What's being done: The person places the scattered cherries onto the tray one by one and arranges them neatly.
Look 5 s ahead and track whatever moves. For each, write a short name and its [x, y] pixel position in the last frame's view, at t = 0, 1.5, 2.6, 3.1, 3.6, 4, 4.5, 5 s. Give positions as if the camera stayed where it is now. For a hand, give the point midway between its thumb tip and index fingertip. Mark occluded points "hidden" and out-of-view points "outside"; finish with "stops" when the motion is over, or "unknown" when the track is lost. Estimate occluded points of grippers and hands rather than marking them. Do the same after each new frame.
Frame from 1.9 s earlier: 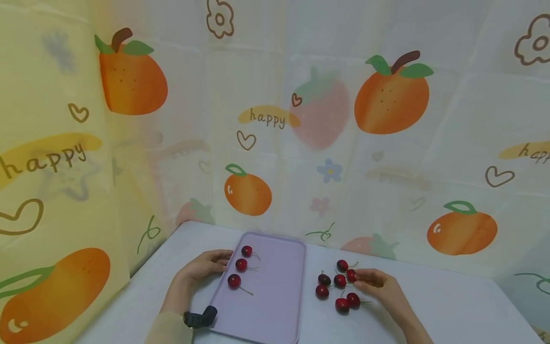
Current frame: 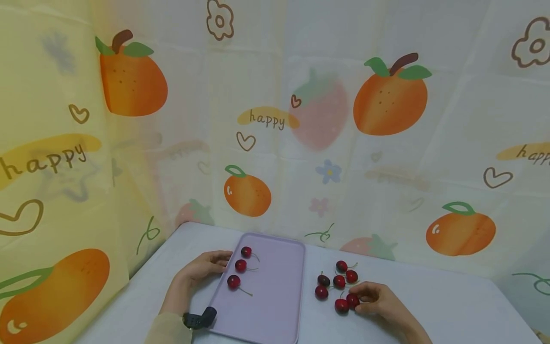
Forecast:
red cherry with stem: [352, 300] [353, 290] [336, 277] [322, 273] [305, 274] [292, 274] [275, 277] [260, 278]
right hand: [346, 297] [347, 287] [329, 275] [316, 272] [300, 273] [286, 272] [269, 275] [254, 276]

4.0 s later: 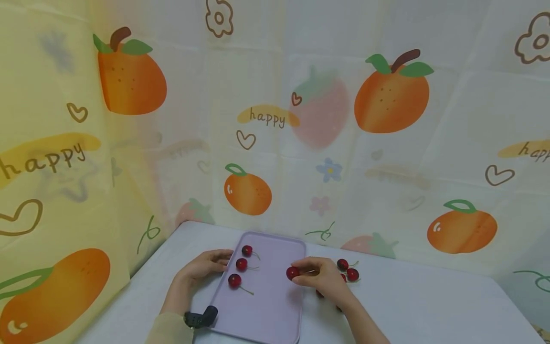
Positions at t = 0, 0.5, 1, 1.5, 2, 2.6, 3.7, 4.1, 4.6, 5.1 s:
red cherry with stem: [293, 273] [276, 276] [261, 277] [246, 281] [232, 286] [227, 293] [226, 300] stops
right hand: [287, 271] [269, 274] [254, 275] [240, 279] [226, 283] [220, 293] [219, 299] stops

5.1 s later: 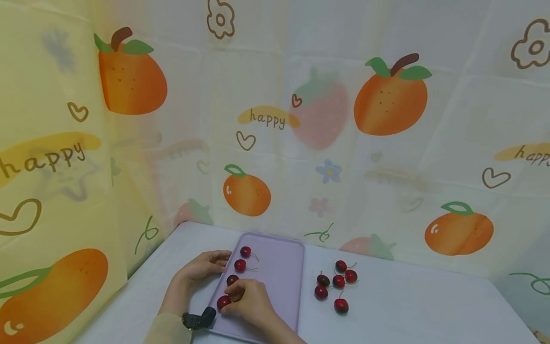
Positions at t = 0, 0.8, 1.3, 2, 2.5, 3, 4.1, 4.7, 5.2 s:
red cherry with stem: [351, 276] [351, 276] [351, 276] [351, 276] [350, 276] [350, 275] [352, 275] [353, 268] [353, 261]
right hand: [219, 300] [248, 277] [292, 263] [348, 262] [346, 268] [345, 272] [345, 273] [346, 266] [345, 257]

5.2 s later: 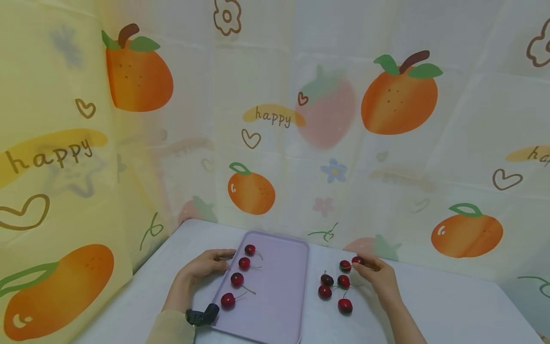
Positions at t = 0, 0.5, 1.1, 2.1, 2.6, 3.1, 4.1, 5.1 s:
red cherry with stem: [358, 262] [349, 254] [324, 247] [286, 240] [277, 246] [272, 251] [272, 256] [271, 259]
right hand: [349, 257] [340, 250] [316, 245] [279, 238] [269, 244] [264, 250] [264, 254] [266, 250]

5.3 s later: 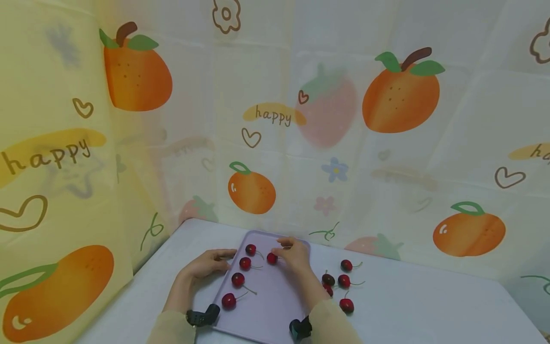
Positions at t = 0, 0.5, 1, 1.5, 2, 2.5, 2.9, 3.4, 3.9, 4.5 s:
right hand: [270, 245] [288, 237] [312, 235] [338, 248] [352, 261] [359, 273] [359, 281] stops

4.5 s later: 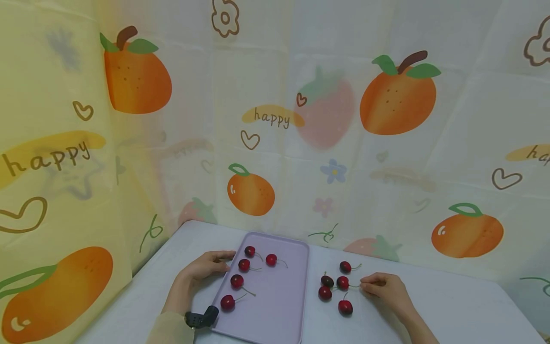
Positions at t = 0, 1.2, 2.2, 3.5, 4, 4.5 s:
red cherry with stem: [342, 283] [339, 270] [314, 265] [272, 266] [268, 268] [268, 271]
right hand: [355, 283] [353, 269] [328, 264] [284, 262] [280, 265] [280, 267]

